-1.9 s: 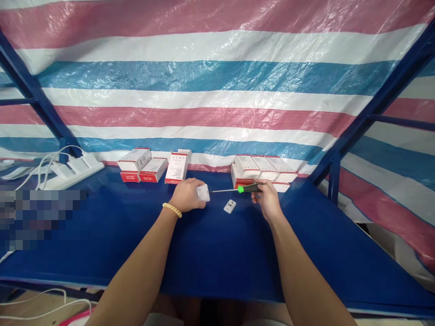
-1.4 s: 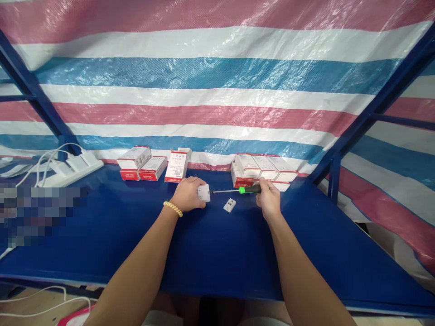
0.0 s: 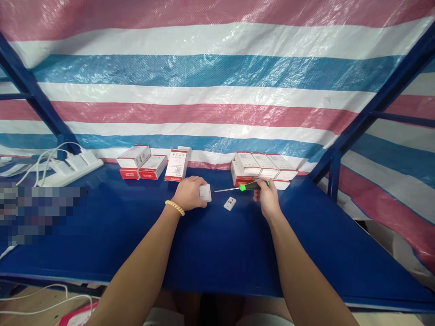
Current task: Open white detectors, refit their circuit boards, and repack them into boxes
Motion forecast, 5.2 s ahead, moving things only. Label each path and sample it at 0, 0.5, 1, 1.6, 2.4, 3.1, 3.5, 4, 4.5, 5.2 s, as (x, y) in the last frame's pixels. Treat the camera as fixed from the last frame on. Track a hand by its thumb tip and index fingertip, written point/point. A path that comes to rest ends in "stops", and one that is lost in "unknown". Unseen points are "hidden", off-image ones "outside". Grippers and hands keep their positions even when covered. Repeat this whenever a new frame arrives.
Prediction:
right hand: (256, 176)/(259, 180) (262, 172)/(262, 184) (256, 179)/(259, 182) (259, 175)/(263, 185) (254, 178)/(254, 188) (257, 183)/(261, 180) (257, 176)/(257, 186) (256, 186)/(259, 178) (254, 177)/(255, 184) (255, 178)/(253, 181)

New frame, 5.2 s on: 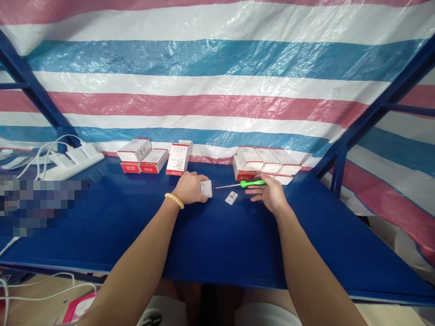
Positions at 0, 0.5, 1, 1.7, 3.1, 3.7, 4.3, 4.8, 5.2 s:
white detector: (206, 188) (204, 187) (206, 188) (205, 187) (205, 185) (205, 185) (207, 184) (209, 180) (213, 179)
green and black screwdriver: (243, 184) (240, 183) (243, 184) (241, 183) (244, 181) (245, 182) (249, 180) (261, 164) (246, 170)
left hand: (206, 199)/(207, 181) (204, 197)/(205, 180) (206, 198)/(208, 181) (204, 197)/(207, 181) (206, 195)/(207, 178) (206, 194)/(208, 178) (208, 193)/(211, 176) (213, 187)/(208, 168) (219, 186)/(212, 167)
right hand: (258, 173)/(256, 176) (253, 181)/(256, 175) (259, 170)/(257, 176) (253, 183)/(257, 174) (256, 175)/(262, 173) (256, 171)/(260, 175) (266, 171)/(267, 172) (271, 167)/(270, 167) (241, 182)/(240, 177)

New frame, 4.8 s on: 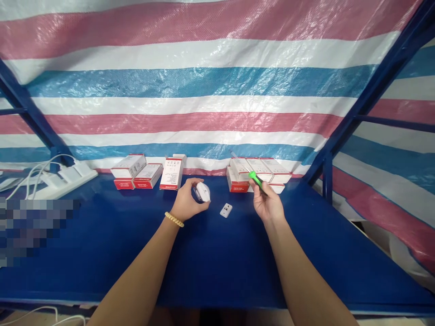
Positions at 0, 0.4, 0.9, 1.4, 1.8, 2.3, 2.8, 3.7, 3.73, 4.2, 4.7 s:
white detector: (203, 193) (207, 192) (211, 191) (216, 200) (215, 200) (210, 196) (205, 195) (202, 189) (201, 189) (207, 194) (209, 196)
green and black screwdriver: (253, 175) (238, 183) (231, 195) (239, 192) (236, 195) (239, 188) (241, 177) (249, 189) stops
left hand: (207, 200)/(202, 181) (213, 199)/(205, 180) (215, 194)/(211, 184) (222, 212)/(222, 187) (218, 214)/(219, 188) (213, 207)/(210, 188) (207, 206)/(203, 188) (205, 197)/(201, 180) (204, 197)/(201, 180) (208, 202)/(208, 184) (209, 205)/(211, 187)
right hand: (262, 178)/(262, 178) (233, 194)/(233, 190) (215, 201)/(225, 202) (218, 206)/(234, 198) (216, 211)/(232, 201) (230, 193)/(236, 194) (240, 191)/(245, 181) (263, 175)/(261, 184) (263, 175)/(261, 184) (260, 176)/(259, 182) (264, 175)/(263, 182)

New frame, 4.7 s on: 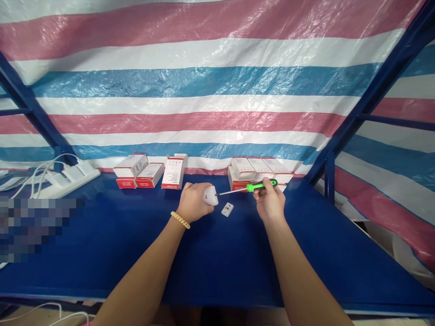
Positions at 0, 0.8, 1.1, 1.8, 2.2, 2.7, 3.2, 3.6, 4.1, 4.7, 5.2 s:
green and black screwdriver: (249, 188) (245, 188) (240, 190) stops
left hand: (211, 205)/(212, 186) (206, 201)/(206, 186) (202, 201)/(203, 186) (202, 202)/(204, 188) (202, 203)/(204, 188) (205, 205)/(206, 190) (204, 203)/(207, 188) (204, 203)/(207, 188) (205, 206)/(209, 190) stops
right hand: (266, 174)/(264, 181) (258, 183)/(267, 177) (261, 176)/(258, 187) (254, 179)/(256, 187) (262, 177)/(255, 184) (261, 182)/(264, 182) (270, 174)/(258, 183) (262, 175)/(259, 184) (259, 177)/(261, 184) (260, 177)/(262, 183) (263, 177)/(257, 182)

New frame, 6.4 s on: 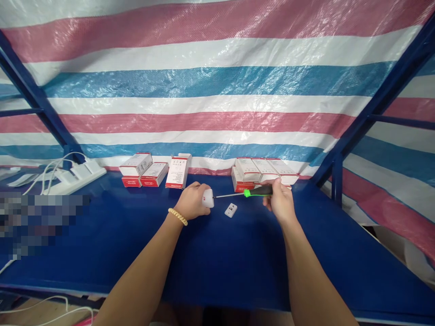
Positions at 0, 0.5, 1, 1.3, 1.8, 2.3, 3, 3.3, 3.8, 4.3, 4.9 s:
right hand: (272, 177)/(263, 184) (271, 180)/(264, 182) (272, 181)/(266, 182) (264, 178)/(266, 185) (263, 180)/(265, 184) (263, 187)/(268, 180) (269, 181)/(264, 184) (265, 182)/(265, 186) (271, 178)/(266, 187) (267, 188)/(269, 181) (267, 187)/(270, 177)

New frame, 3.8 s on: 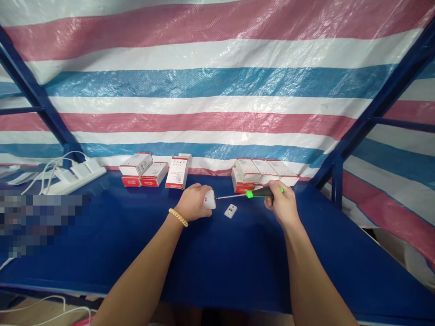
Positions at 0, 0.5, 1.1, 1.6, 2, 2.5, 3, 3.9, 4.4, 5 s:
white detector: (209, 199) (209, 199) (209, 199) (209, 200) (209, 200) (207, 200) (207, 199) (211, 204) (204, 219) (202, 225)
green and black screwdriver: (249, 194) (248, 193) (248, 191) (248, 192) (248, 193) (247, 193) (247, 193) (240, 194) stops
left hand: (208, 210)/(212, 192) (208, 210)/(212, 193) (209, 210)/(212, 192) (208, 210)/(210, 191) (209, 211)/(211, 192) (207, 210)/(210, 191) (207, 209)/(209, 191) (210, 201)/(213, 186) (212, 209)/(223, 215) (211, 216)/(221, 225)
right hand: (271, 179)/(266, 188) (267, 189)/(269, 182) (267, 188)/(270, 178) (263, 185)/(266, 182) (269, 181)/(265, 183) (263, 192)/(268, 181) (259, 192)/(265, 185) (248, 197)/(255, 192) (227, 206)/(220, 207) (224, 217)/(220, 221)

